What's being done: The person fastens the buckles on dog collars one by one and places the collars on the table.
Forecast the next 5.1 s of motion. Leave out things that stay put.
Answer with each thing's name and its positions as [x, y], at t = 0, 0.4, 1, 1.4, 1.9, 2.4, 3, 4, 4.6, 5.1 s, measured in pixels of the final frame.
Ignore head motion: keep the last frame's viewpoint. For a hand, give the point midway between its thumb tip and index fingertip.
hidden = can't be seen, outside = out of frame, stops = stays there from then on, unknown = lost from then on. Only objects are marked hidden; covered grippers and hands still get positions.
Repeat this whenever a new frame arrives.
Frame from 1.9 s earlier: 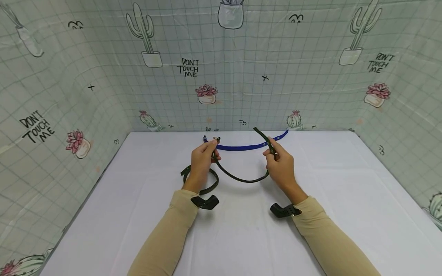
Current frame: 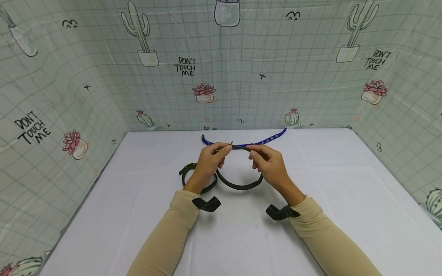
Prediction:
olive green dog collar: [243, 188] [244, 191] [243, 192] [243, 195] [243, 192] [245, 196] [246, 198] [245, 196] [245, 195] [246, 193]
left hand: [234, 147] [242, 155] [247, 158] [247, 152] [250, 153] [251, 154] [248, 150] [248, 150] [248, 151] [245, 148]
right hand: [250, 150] [246, 151] [242, 155] [251, 149] [253, 146] [254, 144] [257, 144] [261, 152] [256, 151] [251, 149]

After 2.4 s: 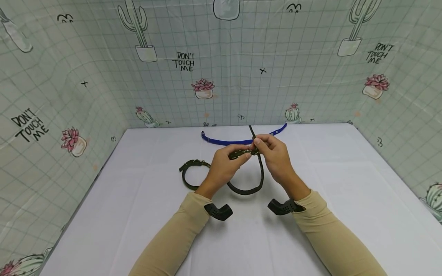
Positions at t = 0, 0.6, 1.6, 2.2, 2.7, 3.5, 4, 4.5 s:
olive green dog collar: [246, 192] [246, 195] [246, 193] [246, 191] [247, 189] [250, 184] [248, 180] [249, 178]
left hand: [251, 150] [248, 147] [249, 146] [249, 147] [245, 145] [237, 138] [227, 134] [248, 145]
right hand: [255, 140] [258, 141] [261, 149] [256, 148] [251, 146] [249, 146] [249, 145] [250, 142]

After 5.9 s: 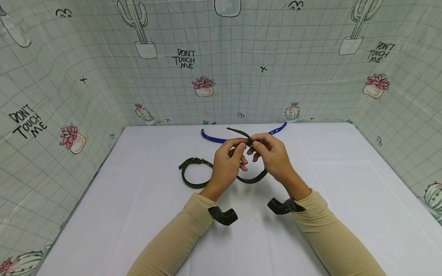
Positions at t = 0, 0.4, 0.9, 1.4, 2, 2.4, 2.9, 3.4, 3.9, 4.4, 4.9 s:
olive green dog collar: [251, 181] [251, 180] [250, 184] [247, 183] [248, 183] [246, 186] [246, 187] [244, 185] [243, 184] [242, 183] [240, 180]
left hand: [248, 143] [249, 143] [248, 143] [242, 139] [247, 145] [248, 145] [247, 146] [246, 144] [247, 144] [246, 143] [237, 140]
right hand: [252, 141] [252, 140] [253, 141] [254, 144] [254, 141] [256, 139] [258, 143] [259, 143] [257, 145] [254, 147] [250, 150]

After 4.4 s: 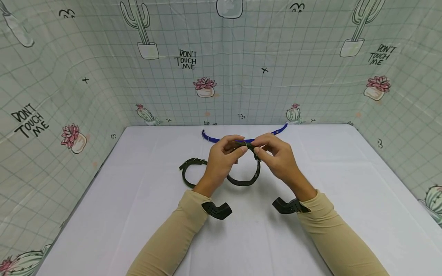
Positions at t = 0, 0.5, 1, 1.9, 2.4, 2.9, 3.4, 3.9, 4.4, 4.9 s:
olive green dog collar: [243, 183] [241, 181] [247, 187] [244, 186] [244, 189] stops
left hand: [247, 144] [238, 140] [237, 151] [231, 160] [232, 168] [232, 169] [230, 158] [221, 146] [215, 143] [214, 138]
right hand: [255, 148] [251, 151] [258, 153] [256, 163] [256, 166] [255, 169] [258, 165] [269, 147] [273, 141] [269, 132]

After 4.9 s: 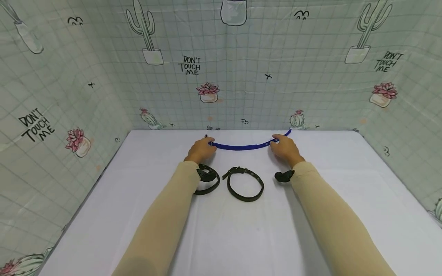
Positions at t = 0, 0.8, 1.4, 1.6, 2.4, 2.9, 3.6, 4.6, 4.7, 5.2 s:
blue dog collar: [247, 147] [249, 150] [249, 151] [249, 151] [251, 162] [254, 167] [254, 172] [256, 180] [256, 181] [254, 187]
left hand: [216, 143] [220, 148] [221, 145] [220, 141] [210, 132] [214, 136] [216, 136] [220, 134] [221, 134] [227, 135]
right hand: [273, 137] [279, 145] [279, 145] [279, 145] [281, 145] [286, 142] [292, 135] [273, 142] [272, 142] [261, 149]

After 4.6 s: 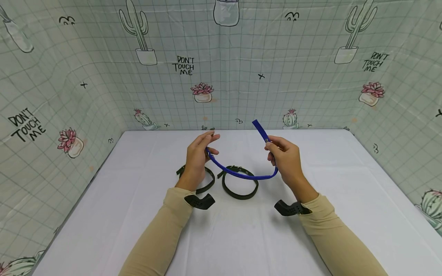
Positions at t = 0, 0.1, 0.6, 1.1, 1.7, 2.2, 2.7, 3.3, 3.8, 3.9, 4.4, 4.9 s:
blue dog collar: [250, 177] [250, 178] [249, 184] [249, 185] [248, 183] [246, 187] stops
left hand: [215, 133] [216, 133] [221, 134] [229, 138] [239, 143] [245, 150] [249, 154] [250, 154] [256, 158] [256, 158] [249, 151] [247, 149]
right hand: [267, 140] [266, 140] [255, 147] [252, 149] [252, 150] [248, 152] [245, 151] [253, 146] [258, 140] [260, 138] [271, 130] [270, 133]

